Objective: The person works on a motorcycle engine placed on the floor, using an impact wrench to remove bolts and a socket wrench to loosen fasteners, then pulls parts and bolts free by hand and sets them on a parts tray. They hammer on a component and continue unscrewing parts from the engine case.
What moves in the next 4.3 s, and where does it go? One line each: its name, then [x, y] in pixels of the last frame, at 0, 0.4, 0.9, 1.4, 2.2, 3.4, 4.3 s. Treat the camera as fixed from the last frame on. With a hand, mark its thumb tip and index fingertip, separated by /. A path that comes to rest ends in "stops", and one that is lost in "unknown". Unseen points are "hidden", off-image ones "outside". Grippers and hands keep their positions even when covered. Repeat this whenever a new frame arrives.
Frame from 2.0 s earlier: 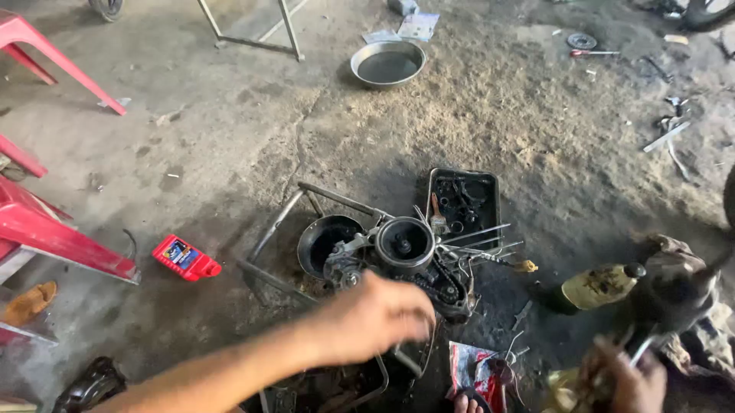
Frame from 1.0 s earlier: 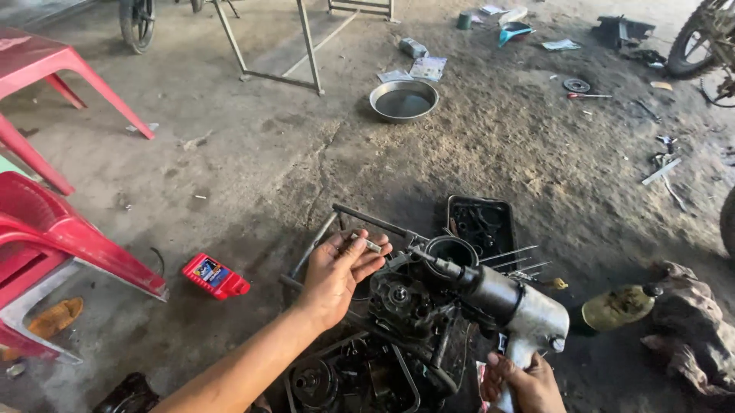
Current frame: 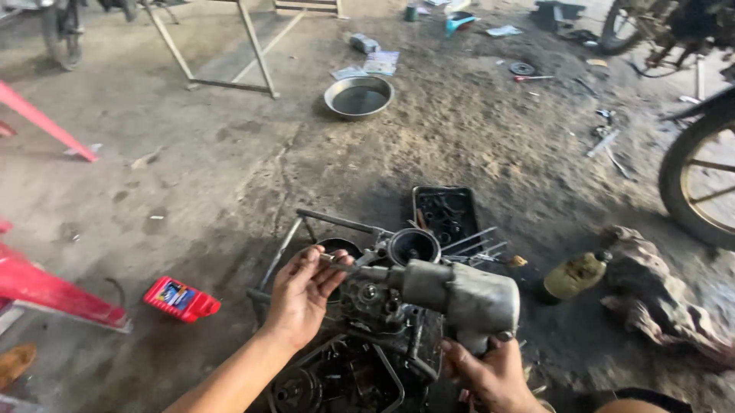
gray pneumatic impact wrench: [462, 298] [462, 295] [462, 297] [467, 313] [381, 204] [351, 190] [357, 187]
small metal socket bit: [331, 262] [327, 265] [336, 277] [342, 272] [360, 250] [351, 244] [356, 238]
yellow coiled air hose: hidden hidden [565, 355] [597, 377] [548, 317] [515, 292] [544, 299]
left hand: [310, 255]/[321, 252] [309, 262]/[317, 253] [321, 268]/[329, 268] [325, 261]/[333, 262] [366, 263]/[365, 256] [358, 255]/[359, 249] [367, 247]/[360, 244]
right hand: [449, 345]/[451, 333] [449, 342]/[448, 342] [458, 337]/[466, 315] [485, 353]/[492, 312] [383, 238]/[384, 234] [350, 222]/[355, 227] [373, 235]/[385, 238]

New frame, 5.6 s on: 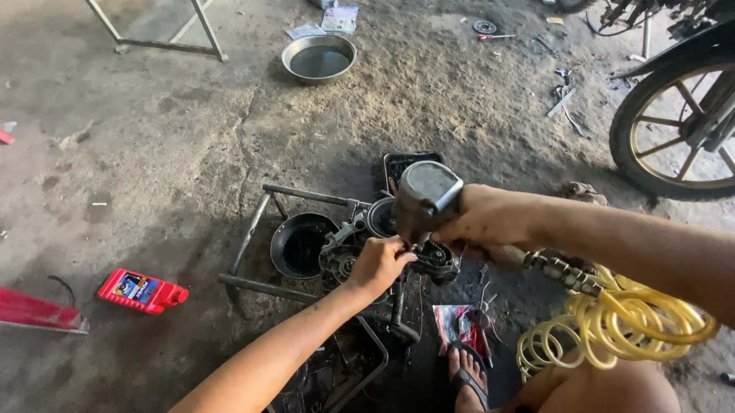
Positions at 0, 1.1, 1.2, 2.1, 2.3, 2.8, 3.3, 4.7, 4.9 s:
gray pneumatic impact wrench: [426, 200] [385, 210] [384, 211] [346, 207] [342, 213] [341, 217] [340, 216] [352, 151] [365, 146]
small metal socket bit: [409, 248] hidden hidden hidden hidden hidden hidden [352, 204] [360, 201]
yellow coiled air hose: [620, 324] [583, 315] [581, 315] [549, 310] [539, 309] [541, 307] [531, 301] [516, 252] [526, 250]
left hand: [415, 255]/[410, 247] [377, 266]/[374, 256] [376, 267]/[375, 257] [345, 260]/[342, 246] [341, 264]/[335, 254] [343, 267]/[340, 255] [346, 270]/[344, 259] [360, 217]/[357, 212] [367, 209]/[366, 203]
right hand: [463, 245]/[472, 250] [401, 250]/[417, 257] [399, 252]/[423, 261] [364, 252]/[383, 256] [359, 253]/[373, 256] [362, 256]/[376, 260] [359, 251]/[376, 257] [361, 189]/[364, 191] [374, 184]/[382, 187]

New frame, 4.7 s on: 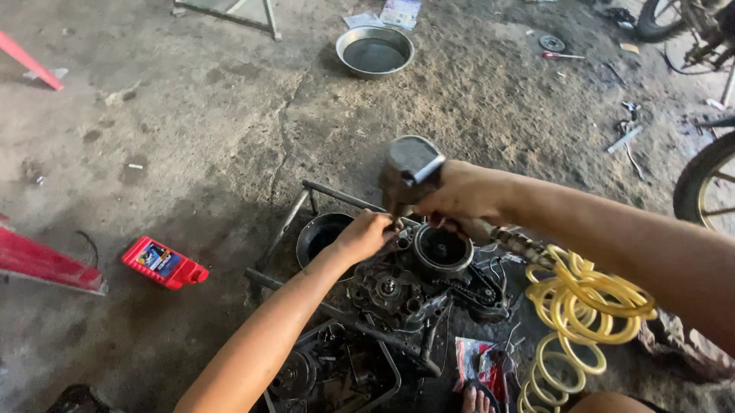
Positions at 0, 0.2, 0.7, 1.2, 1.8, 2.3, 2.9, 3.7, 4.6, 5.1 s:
gray pneumatic impact wrench: [412, 172] [427, 170] [460, 169] [484, 171] [441, 172] [464, 167] [503, 151] [487, 158] [613, 268] outside
small metal socket bit: [395, 221] [407, 221] [441, 221] [448, 223] hidden hidden hidden hidden hidden [475, 330]
yellow coiled air hose: [580, 315] [596, 319] [599, 304] [593, 295] [603, 295] [635, 320] [681, 334] [661, 333] outside outside
left hand: [396, 233]/[394, 228] [406, 227]/[406, 221] [430, 229]/[433, 223] [427, 229]/[425, 229] [424, 234]/[426, 227] [418, 241]/[416, 236] [402, 233]/[401, 231] [427, 238]/[429, 228] [503, 239]/[510, 236] [456, 337]/[483, 321]
right hand: [416, 213]/[416, 214] [432, 211]/[437, 215] [464, 210]/[484, 218] [540, 187]/[559, 193] [448, 214]/[468, 225] [467, 214]/[463, 211] [505, 212]/[507, 218] [488, 211]/[494, 222] [591, 295]/[572, 315] outside

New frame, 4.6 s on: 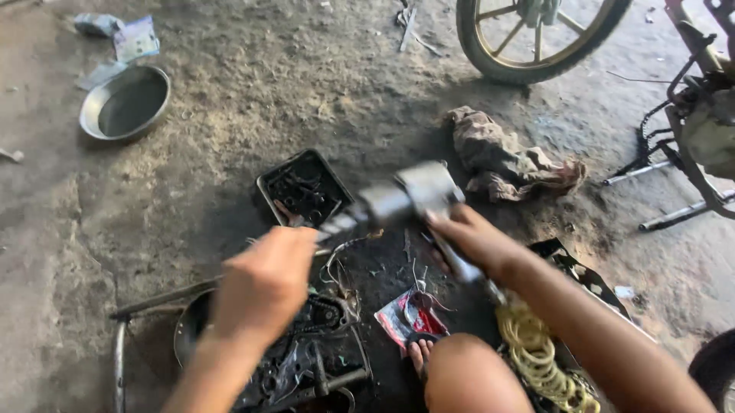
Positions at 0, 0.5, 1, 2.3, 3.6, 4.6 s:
gray pneumatic impact wrench: [411, 197] [489, 299] [463, 294] [434, 314] stops
small metal socket bit: hidden [437, 257] [436, 259] [401, 236] stops
yellow coiled air hose: [537, 356] outside outside hidden [404, 399] [404, 399]
T-handle socket wrench: hidden hidden [614, 325] [545, 200] [207, 293] [218, 270]
left hand: [305, 248]/[309, 242] [351, 338]/[360, 309] [384, 405]/[392, 393] [284, 303]/[277, 273] [243, 302]/[223, 276] [270, 358]/[222, 330]
right hand: [428, 215]/[432, 236] [491, 306]/[481, 322] [477, 321]/[486, 329] [572, 262]/[582, 254] [165, 340]/[170, 316] [119, 257]/[185, 267]

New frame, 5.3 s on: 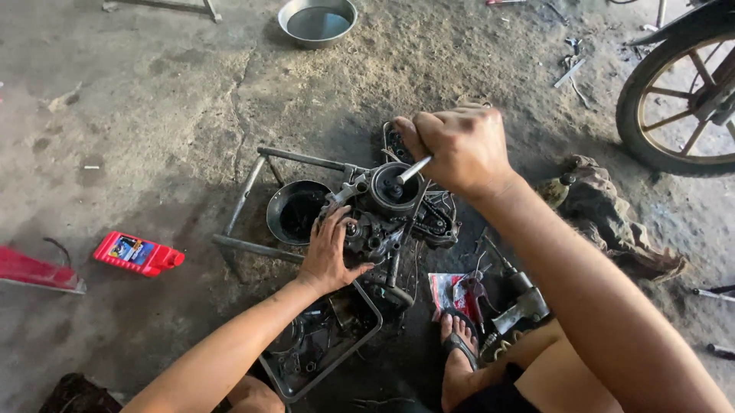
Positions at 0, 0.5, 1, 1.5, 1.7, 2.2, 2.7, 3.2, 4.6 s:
T-handle socket wrench: [427, 161] [441, 163] [432, 171] [429, 173] [393, 179] [365, 207] [351, 198] [340, 169] [302, 166]
left hand: [371, 265]/[351, 218] [374, 260]/[352, 216] [381, 259]/[349, 220] [377, 260]/[349, 217] [373, 260]/[353, 215] [378, 260]/[355, 220] [378, 256]/[347, 206] [353, 255]/[320, 192] [364, 248]/[344, 209]
right hand: [399, 120]/[435, 150] [400, 135]/[434, 145] [389, 139]/[414, 155] [400, 127]/[410, 140] [366, 140]/[375, 148] [323, 222]/[339, 212] [299, 192]/[322, 192] [300, 136]/[313, 142] [260, 140]/[277, 151]

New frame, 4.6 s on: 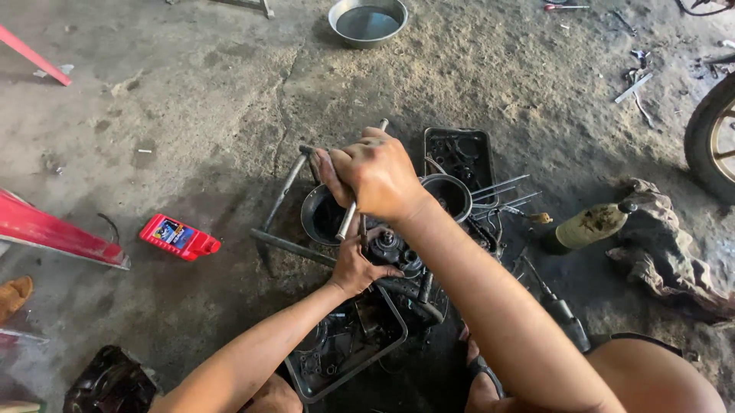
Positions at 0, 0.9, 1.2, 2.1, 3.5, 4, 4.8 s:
T-handle socket wrench: [359, 189] [364, 151] [362, 148] [355, 150] [366, 146] [398, 127] [389, 125]
left hand: [403, 272]/[387, 230] [374, 212]/[376, 201] [375, 212]/[376, 204] [410, 282]/[386, 236] [370, 223]/[356, 196] [391, 194]/[388, 186] [396, 189]/[388, 190]
right hand: [323, 161]/[337, 172] [331, 105]/[341, 108] [325, 106]/[336, 105] [315, 104]/[343, 119] [333, 93]/[366, 106] [369, 73]/[394, 89] [363, 108]/[367, 106]

